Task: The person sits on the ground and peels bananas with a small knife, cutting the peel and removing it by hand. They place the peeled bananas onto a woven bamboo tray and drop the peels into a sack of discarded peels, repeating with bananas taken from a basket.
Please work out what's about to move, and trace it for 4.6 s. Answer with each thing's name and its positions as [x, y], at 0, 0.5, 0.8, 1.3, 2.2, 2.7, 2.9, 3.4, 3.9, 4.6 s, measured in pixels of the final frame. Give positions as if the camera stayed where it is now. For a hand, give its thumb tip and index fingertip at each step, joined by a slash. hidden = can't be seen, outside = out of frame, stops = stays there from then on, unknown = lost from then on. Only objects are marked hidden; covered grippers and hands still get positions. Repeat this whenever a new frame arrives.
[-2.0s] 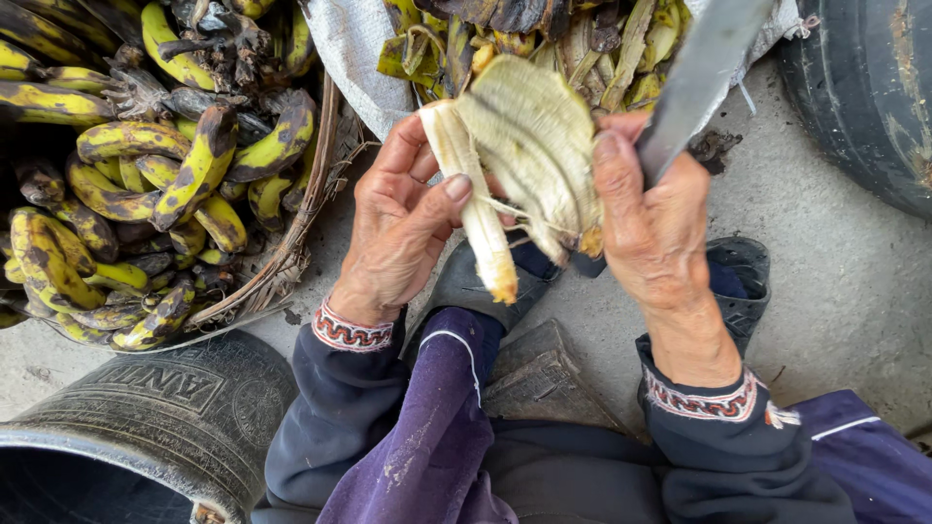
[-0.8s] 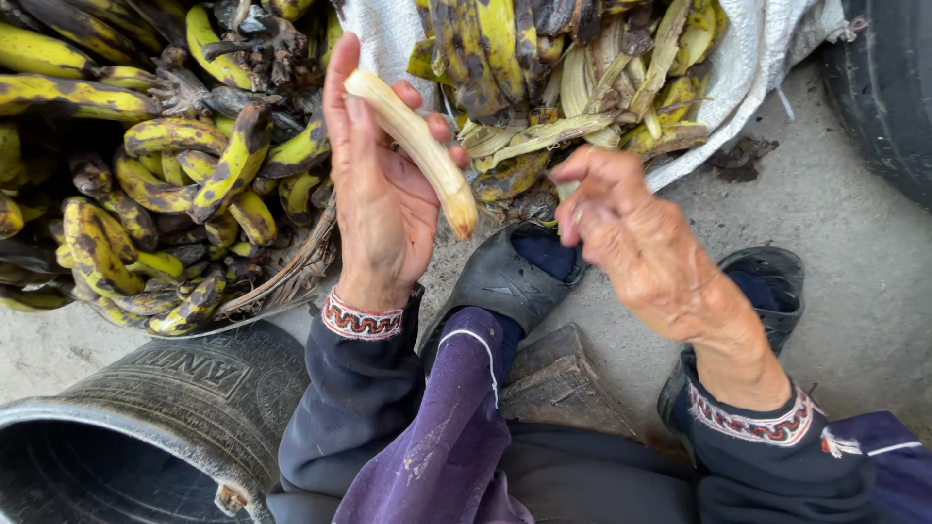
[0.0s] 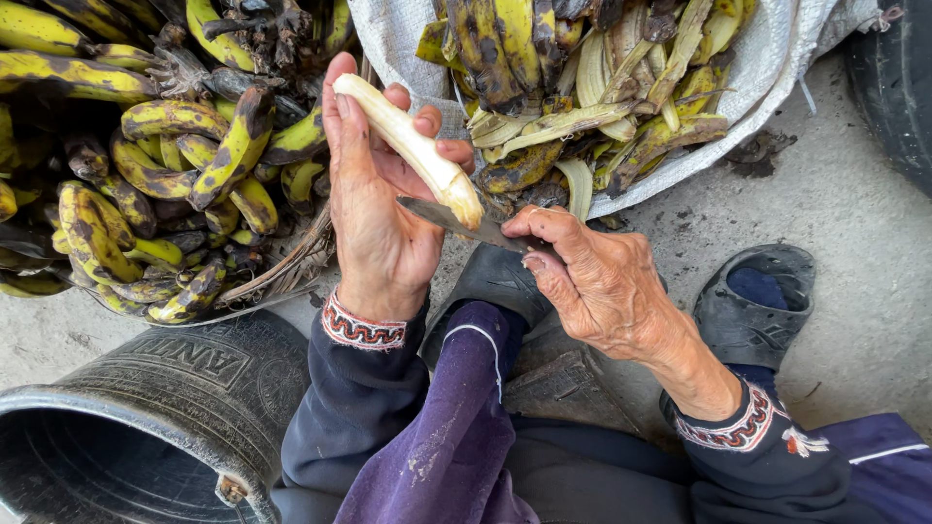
knife with dark handle: [488, 233] [487, 224] [483, 215] [482, 211] [541, 169] [490, 212] [534, 201] [723, 257] outside [720, 164]
long peeled banana: [412, 146] [468, 184] [491, 208] [501, 219] [503, 222] [521, 185] [575, 189] hidden hidden hidden
small spotted banana: [299, 138] [299, 138] [299, 138] [299, 138] [299, 138] [299, 138] [299, 138] [305, 125] [310, 114] [223, 109]
left hand: [335, 105]/[341, 61] [412, 131]/[428, 87] [439, 138]/[466, 110] [446, 148]/[482, 129] [498, 169]/[492, 114] [442, 169]/[509, 123] [471, 241]/[543, 112] [390, 137]/[308, 67] [342, 151]/[304, 76] [258, 150]/[222, 66]
right hand: [531, 259]/[520, 220] [524, 249]/[524, 212] [518, 242]/[528, 208] [521, 240]/[532, 204] [562, 192]/[574, 152] [518, 247]/[546, 159] [578, 249]/[596, 163] unknown

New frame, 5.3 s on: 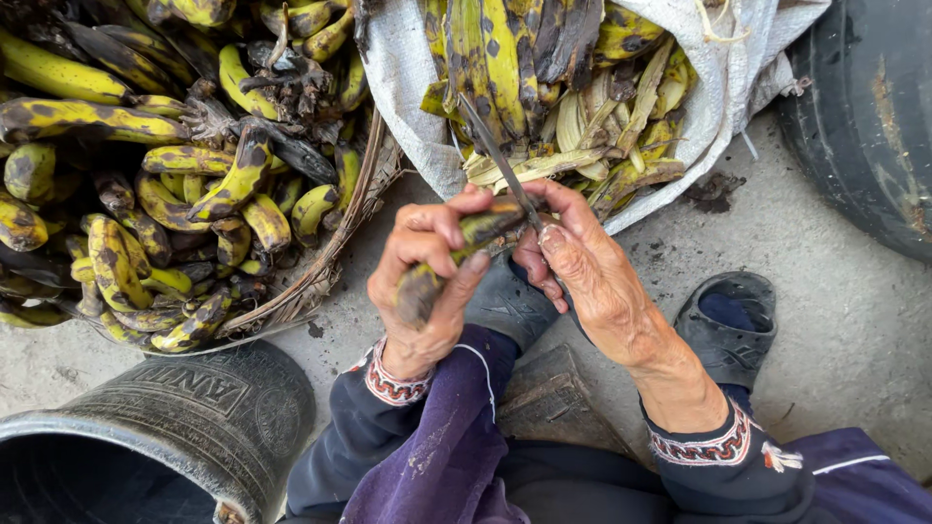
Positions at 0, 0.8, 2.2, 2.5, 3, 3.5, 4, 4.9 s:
knife with dark handle: [521, 196] [537, 223] [510, 191] [568, 221] [529, 224] [574, 193] [751, 155] [475, 267]
small spotted banana: [459, 247] [493, 260] [476, 202] [477, 216] [457, 217] [470, 257] [455, 264] [388, 205]
spotted banana peel: hidden hidden hidden [527, 220] [506, 197] [531, 225] [628, 122] [519, 93]
left hand: [489, 254]/[453, 261] [523, 294]/[497, 232] [464, 217]/[472, 176] [510, 240]/[480, 184] [477, 214]/[450, 161] [493, 253]/[477, 164] [465, 255]/[460, 172] [270, 158]/[337, 163]
right hand: [549, 233]/[518, 193] [567, 243]/[542, 234] [519, 218]/[533, 206] [546, 205]/[557, 206] [514, 259]/[529, 224] [530, 250]/[537, 235] [650, 154]/[692, 104] [516, 297]/[498, 257]

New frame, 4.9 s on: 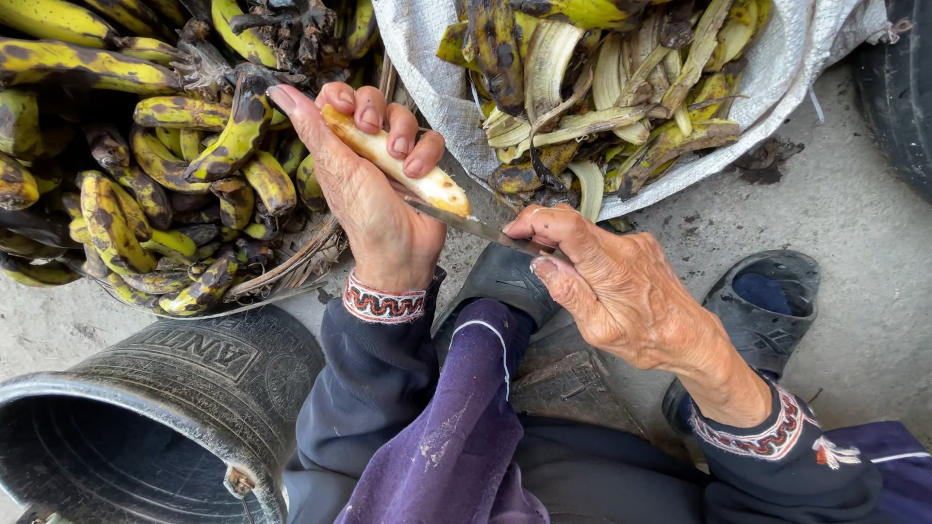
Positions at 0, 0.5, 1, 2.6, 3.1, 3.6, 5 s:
knife with dark handle: [495, 234] [484, 245] [473, 237] [542, 223] hidden hidden [548, 164]
small spotted banana: [400, 163] [431, 191] [480, 222] [572, 204] hidden hidden hidden
curved blotchy banana: [237, 134] [237, 134] [237, 134] hidden hidden [199, 102] [179, 110]
left hand: [268, 105]/[344, 113] [319, 117]/[387, 135] [420, 127]/[447, 157] [487, 195]/[560, 156] [373, 143]/[336, 107] [241, 106]/[181, 52] [262, 110]/[200, 53]
right hand: [539, 269]/[521, 225] [527, 271]/[513, 232] [531, 266]/[528, 226] [575, 263]/[593, 201] unknown

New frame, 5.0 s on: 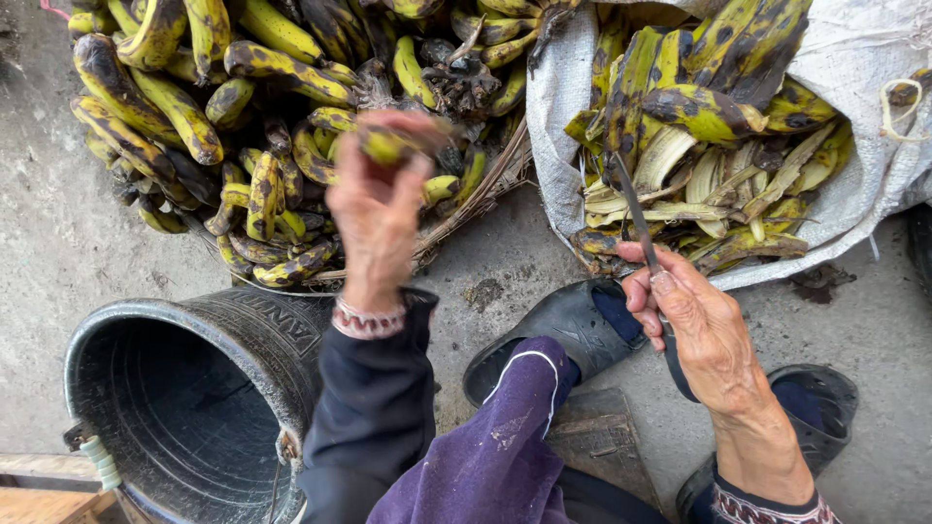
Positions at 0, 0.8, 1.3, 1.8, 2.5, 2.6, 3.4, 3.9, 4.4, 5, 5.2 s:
knife with dark handle: [648, 255] [659, 233] [653, 229] [638, 248] [716, 246] [768, 241] [621, 269] [613, 270] [646, 266] [664, 266] [665, 267]
curved blotchy banana: [390, 144] [257, 54] [612, 213] [631, 231] [588, 221] [540, 187] [555, 178] [510, 166] [586, 213] [600, 231] [598, 234]
left hand: [434, 155]/[412, 106] [256, 91]/[237, 53] [595, 239]/[608, 184] [602, 264]/[615, 219] [607, 243]/[611, 202] [534, 187]/[541, 156] [565, 200]/[558, 153] [469, 160]/[498, 130] [573, 215]/[581, 177] [595, 233]/[607, 198] [595, 239]/[605, 202]
right hand: [664, 275]/[628, 251] [671, 272]/[643, 245] [670, 276]/[689, 205] [655, 282]/[682, 223] [727, 275]/[705, 246] [774, 278]/[753, 246] [669, 315]/[647, 277] [631, 302]/[629, 259] [624, 268]/[638, 237] [636, 275]/[640, 263] [635, 277]/[634, 257]

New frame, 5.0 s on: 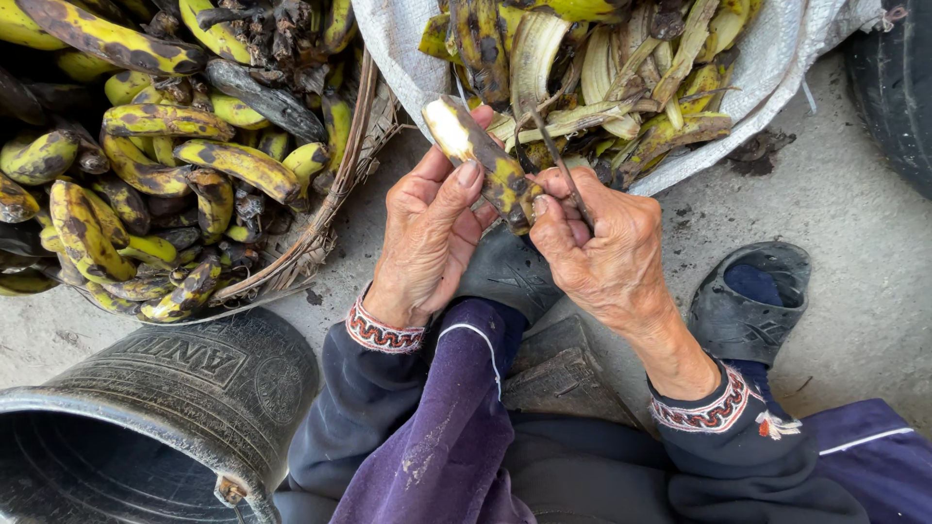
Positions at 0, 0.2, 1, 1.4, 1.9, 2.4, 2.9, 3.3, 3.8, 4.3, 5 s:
knife with dark handle: [568, 182] [569, 183] [579, 193] [592, 197] [586, 196] [555, 202] [608, 176] [810, 170] [480, 238] [479, 240] [455, 237]
curved blotchy banana: [484, 160] [483, 165] [506, 182] [490, 178] [487, 192] [493, 192] [513, 234] [408, 156] [375, 154] [374, 159] [414, 195]
pale opened banana peel: hidden hidden hidden hidden hidden hidden [563, 202] [686, 125] hidden hidden hidden
left hand: [471, 168]/[485, 116] [475, 175]/[485, 121] [504, 214]/[505, 147] [508, 212]/[488, 134] [492, 222]/[488, 130] [500, 212]/[488, 136] [528, 233]/[525, 171] [419, 157]/[397, 97] [287, 135]/[324, 89] [277, 137]/[326, 102] [328, 160]/[380, 150]
right hand: [540, 201]/[541, 186] [538, 205]/[533, 181] [547, 212]/[555, 195] [528, 236]/[541, 204] [541, 231]/[544, 217] [521, 246]/[554, 168] [555, 197]/[561, 180] [704, 139]/[738, 112] [523, 263]/[504, 223] [526, 266]/[505, 227] [506, 260]/[496, 227]

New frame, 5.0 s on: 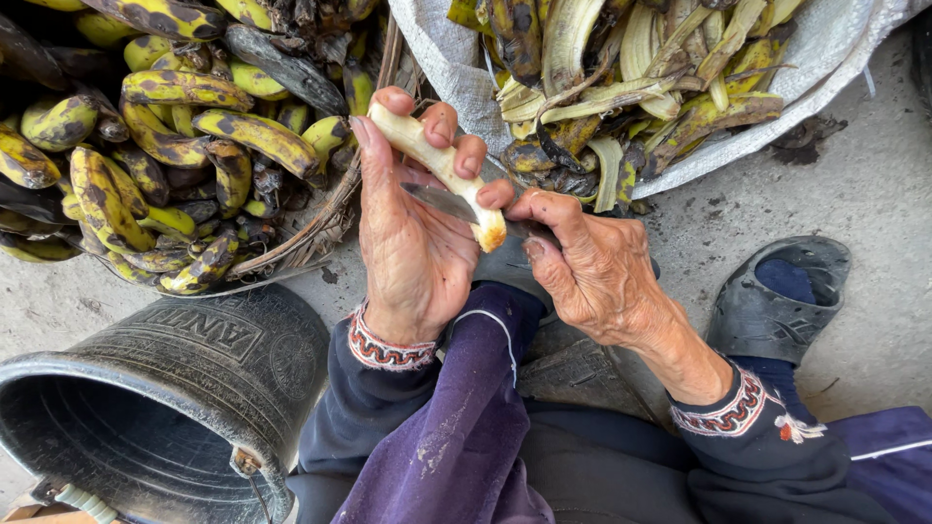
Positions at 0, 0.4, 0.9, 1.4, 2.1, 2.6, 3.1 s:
knife with dark handle: [481, 215] [486, 211] [491, 199] [528, 212] [527, 237] [694, 281] [856, 325]
curved blotchy banana: [441, 167] [479, 180] [498, 197] [495, 208] [552, 206] hidden hidden
left hand: [352, 125]/[407, 116] [402, 119]/[447, 124] [429, 144]/[476, 131] [461, 164]/[477, 143] [503, 199]/[549, 141] [306, 105]/[227, 38] [134, 102]/[122, 15]
right hand: [533, 243]/[525, 206] [531, 238]/[539, 205] [533, 225]/[543, 194] [537, 228]/[543, 194] [546, 263]/[567, 193] outside [904, 204]/[895, 172]

